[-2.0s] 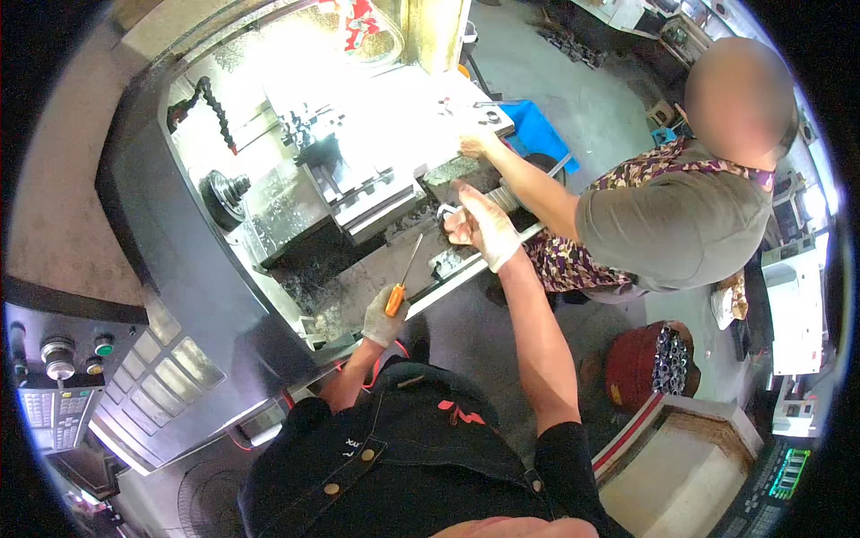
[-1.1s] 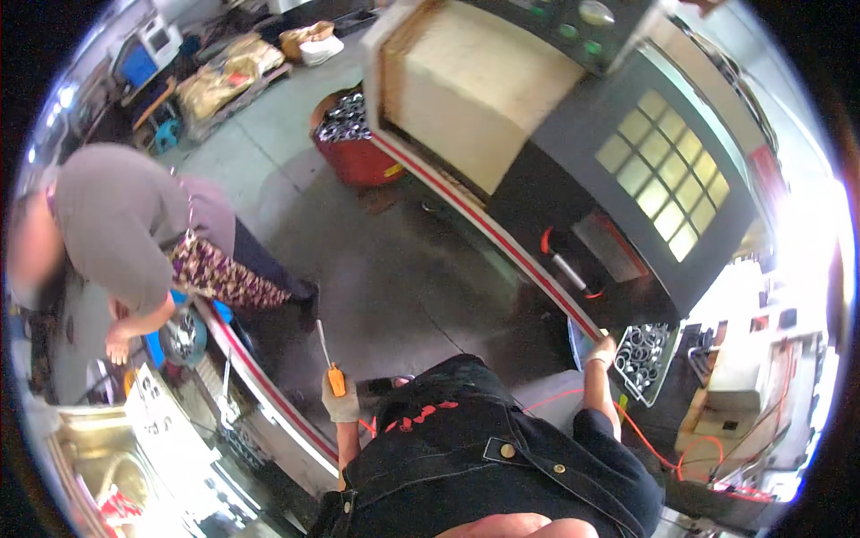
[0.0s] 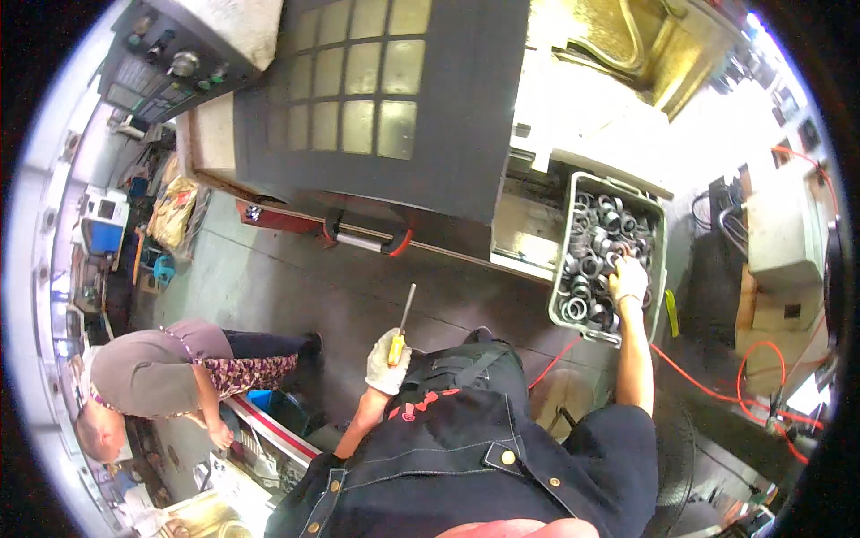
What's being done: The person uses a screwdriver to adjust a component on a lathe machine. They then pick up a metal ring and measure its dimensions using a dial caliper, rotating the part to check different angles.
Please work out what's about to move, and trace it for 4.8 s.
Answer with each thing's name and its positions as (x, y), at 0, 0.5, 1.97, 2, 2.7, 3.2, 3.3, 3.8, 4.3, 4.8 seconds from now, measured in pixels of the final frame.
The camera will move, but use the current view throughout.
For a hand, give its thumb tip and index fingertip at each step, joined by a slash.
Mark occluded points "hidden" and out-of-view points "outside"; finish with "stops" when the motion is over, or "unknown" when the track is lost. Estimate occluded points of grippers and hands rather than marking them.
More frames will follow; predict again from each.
orange-handled screwdriver: (399, 339) (352, 329) (459, 68) (459, 67) (459, 83) (432, 70) (430, 78) (418, 113) (409, 133) (397, 143)
dark sliding lathe door with grid window: (370, 118) (386, 108) (272, 135) stops
metal ring: (621, 256) (552, 211) (467, 149) (470, 152) (491, 169) (503, 47) (487, 38) (486, 29) (456, 5) (440, 34)
left hand: (408, 350)/(397, 333) (361, 339)/(347, 324) (449, 88)/(444, 87) (448, 82)/(445, 82) (445, 98)/(442, 99) (438, 90)/(430, 83) (431, 98)/(421, 93) (418, 131)/(411, 124) (411, 147)/(400, 138) (400, 159)/(390, 150)
right hand: (614, 275)/(617, 264) (567, 215)/(553, 212) (458, 151)/(456, 160) (461, 156)/(459, 165) (482, 170)/(480, 180) (486, 63)/(495, 60) (476, 54)/(486, 43) (479, 41)/(485, 35) (438, 20)/(445, 17) (421, 105)/(427, 107)

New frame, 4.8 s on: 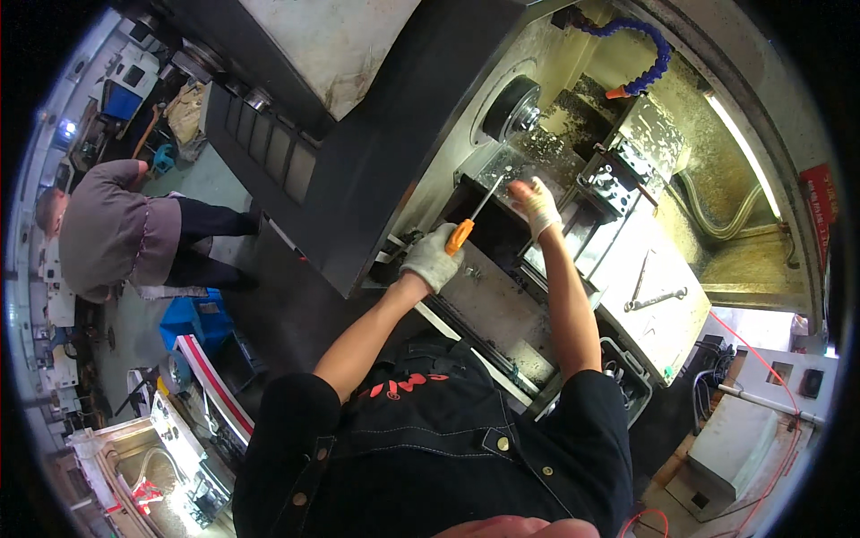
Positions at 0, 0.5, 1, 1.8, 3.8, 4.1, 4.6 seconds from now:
orange-handled screwdriver: (466, 226) (490, 184) (500, 159) (503, 172) (487, 167) stops
metal ring: (583, 119) (550, 124) (549, 121) (559, 132) (540, 146) (549, 149) (536, 121)
metal ring: (528, 117) (531, 117) (534, 118) (544, 138) hidden hidden hidden
left hand: (461, 249)/(454, 227) (474, 204)/(466, 196) (486, 180)/(475, 173) (486, 195)/(479, 188) (480, 189)/(468, 174) stops
right hand: (513, 182)/(516, 186) (526, 117)/(540, 116) (522, 124)/(541, 118) (547, 127)/(551, 122) (524, 139)/(525, 143) (534, 143)/(534, 143) (517, 123)/(523, 121)

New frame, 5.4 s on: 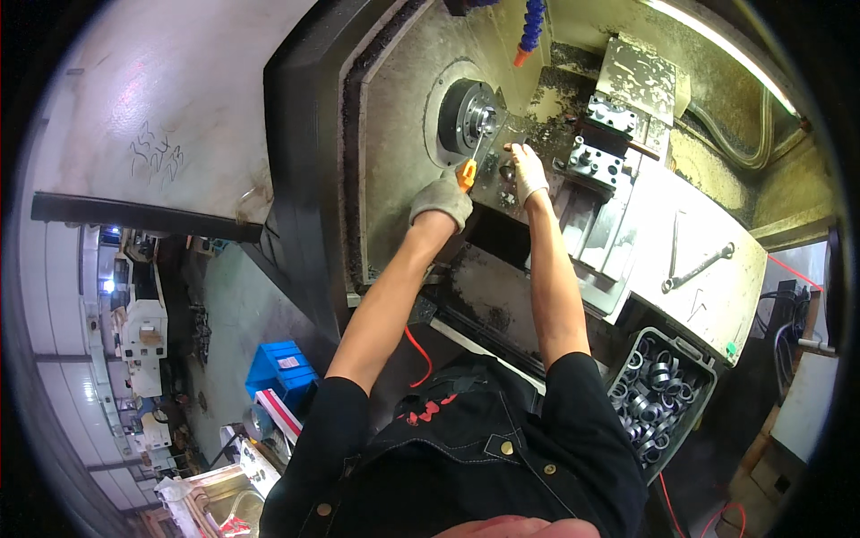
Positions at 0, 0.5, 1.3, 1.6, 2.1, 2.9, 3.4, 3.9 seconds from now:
orange-handled screwdriver: (469, 167) (463, 179) (461, 214) (461, 214) (473, 178) (472, 190) (476, 198) (340, 352)
metal ring: (508, 171) (508, 171) (497, 122) (502, 122) (493, 121) stops
left hand: (461, 195)/(452, 178) (455, 206)/(445, 195) (459, 241)/(447, 226) (460, 241)/(449, 226) (463, 207)/(453, 195) (462, 220)/(453, 207) (468, 226)/(457, 205) (364, 365)/(364, 336)
right hand: (512, 146)/(505, 150) (500, 134)/(497, 134) (489, 128)/(507, 108) (491, 126)/(508, 108) (489, 132)/(504, 110) (494, 129)/(507, 110) (490, 129)/(503, 108) (498, 127)/(510, 110)

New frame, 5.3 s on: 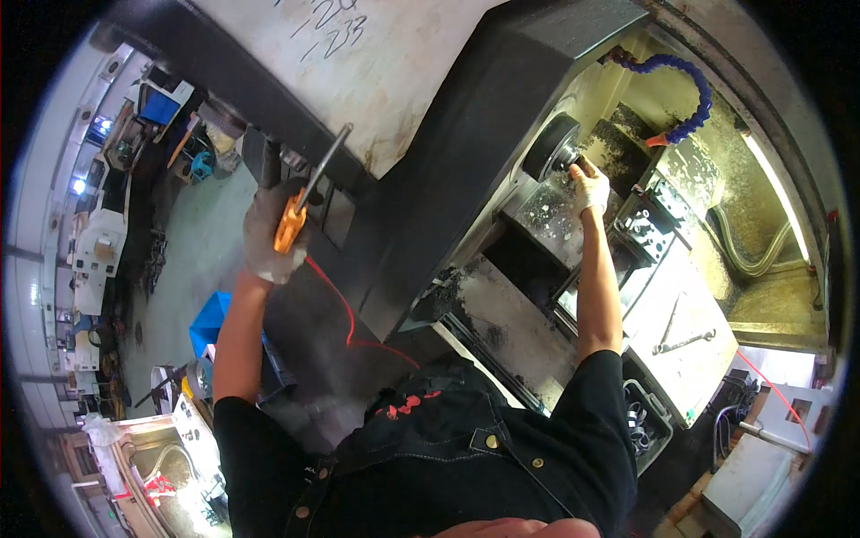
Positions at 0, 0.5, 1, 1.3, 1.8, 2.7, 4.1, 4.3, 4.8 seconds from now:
orange-handled screwdriver: (297, 210) (374, 196) (360, 187) (325, 297) (366, 388) (367, 459) (284, 513) (286, 516) (258, 536)
dark sliding lathe door with grid window: (383, 222) (383, 222) (355, 239) (329, 280) (373, 414) outside stops
metal ring: (571, 160) (555, 176) (555, 176) hidden hidden hidden hidden hidden hidden
metal ring: hidden hidden (418, 340) (436, 351) (519, 417) (402, 433) (262, 493) (262, 501) (253, 528)
left hand: (298, 213)/(296, 174) (361, 225)/(353, 190) (348, 231)/(348, 190) (338, 324)/(324, 288) (370, 401)/(369, 379) (370, 469)/(363, 456) (287, 506)/(290, 512) (288, 509)/(292, 518) (263, 531)/(268, 537)
right hand: (568, 166)/(578, 157) (503, 265)/(496, 254) (401, 327)/(404, 317) (427, 337)/(431, 320) (517, 408)/(531, 394) (406, 425)/(398, 420) (263, 496)/(267, 495) (260, 504)/(263, 502) (249, 530)/(252, 529)

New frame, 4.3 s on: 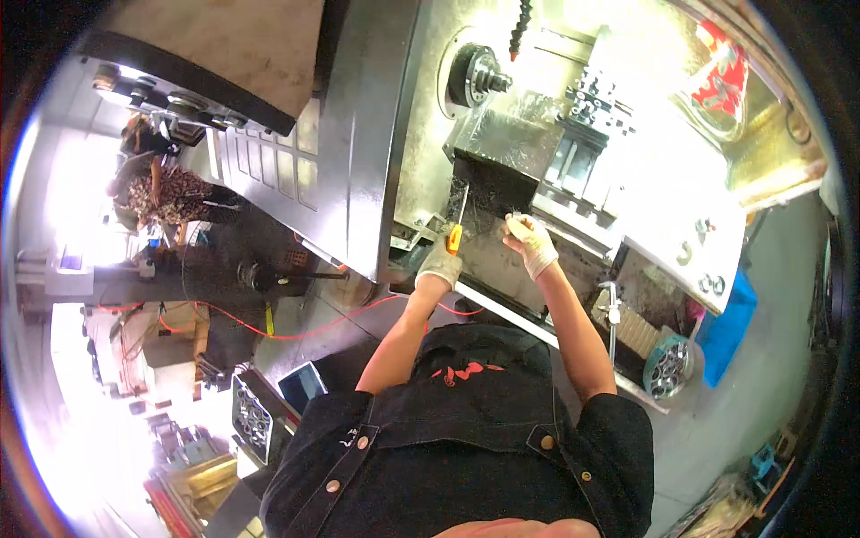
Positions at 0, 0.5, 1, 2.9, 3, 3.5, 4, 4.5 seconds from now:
orange-handled screwdriver: (457, 230) (488, 133) (439, 264) (273, 201) (277, 190) (280, 171) (278, 159) (310, 141)
gray sliding lathe door with grid window: (309, 168) (309, 168) (309, 168) (309, 168) (309, 168) (309, 168) (309, 168) (326, 164)
metal ring: (512, 221) (517, 125) (508, 90) (516, 90) (519, 85) (518, 89) (508, 85) hidden
left hand: (453, 255)/(447, 233) (479, 161)/(471, 148) (449, 282)/(445, 261) (271, 217)/(275, 190) (269, 202)/(275, 176) (269, 171)/(279, 152) (270, 177)/(275, 145) (309, 165)/(301, 138)
right hand: (508, 218)/(509, 219) (519, 115)/(518, 120) (505, 95)/(511, 94) (516, 84)/(518, 81) (518, 86)/(521, 79) (512, 91)/(525, 79) (511, 92)/(538, 81) (424, 280)/(416, 260)

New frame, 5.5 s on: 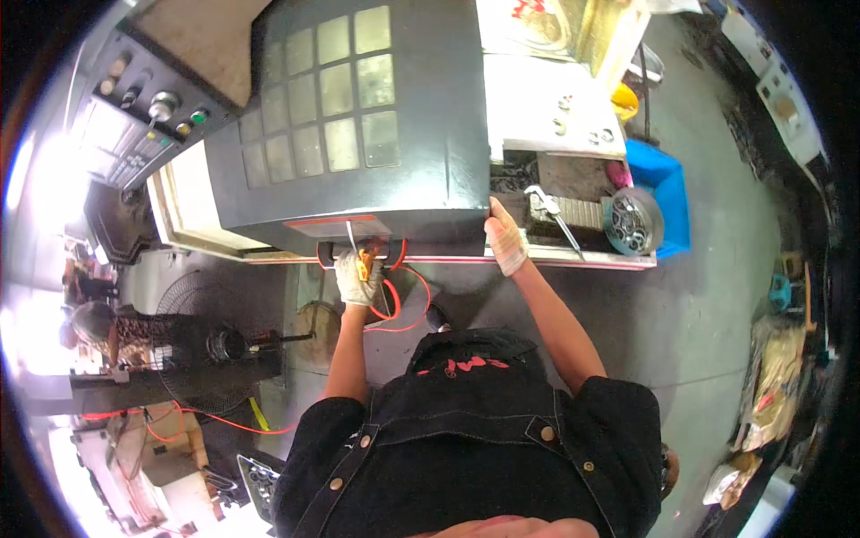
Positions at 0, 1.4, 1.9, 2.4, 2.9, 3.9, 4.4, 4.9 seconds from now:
orange-handled screwdriver: (361, 257) (402, 255) (388, 260) (378, 262) (372, 263) (357, 265) (345, 268) (349, 280)
gray sliding lathe door with grid window: (352, 128) (369, 131) (373, 143) (371, 137) (370, 139) (358, 133) (337, 121) (343, 119)
left hand: (379, 260)/(365, 253) (412, 261)/(400, 249) (402, 262)/(391, 251) (394, 261)/(386, 250) (387, 263)/(381, 254) (373, 265)/(365, 258) (359, 266)/(354, 261) (362, 273)/(349, 265)
right hand: (487, 221)/(474, 203) (533, 220)/(524, 204) (519, 216)/(513, 201) (508, 223)/(499, 203) (504, 226)/(492, 206) (479, 227)/(472, 206) (461, 231)/(456, 208) (466, 238)/(455, 223)

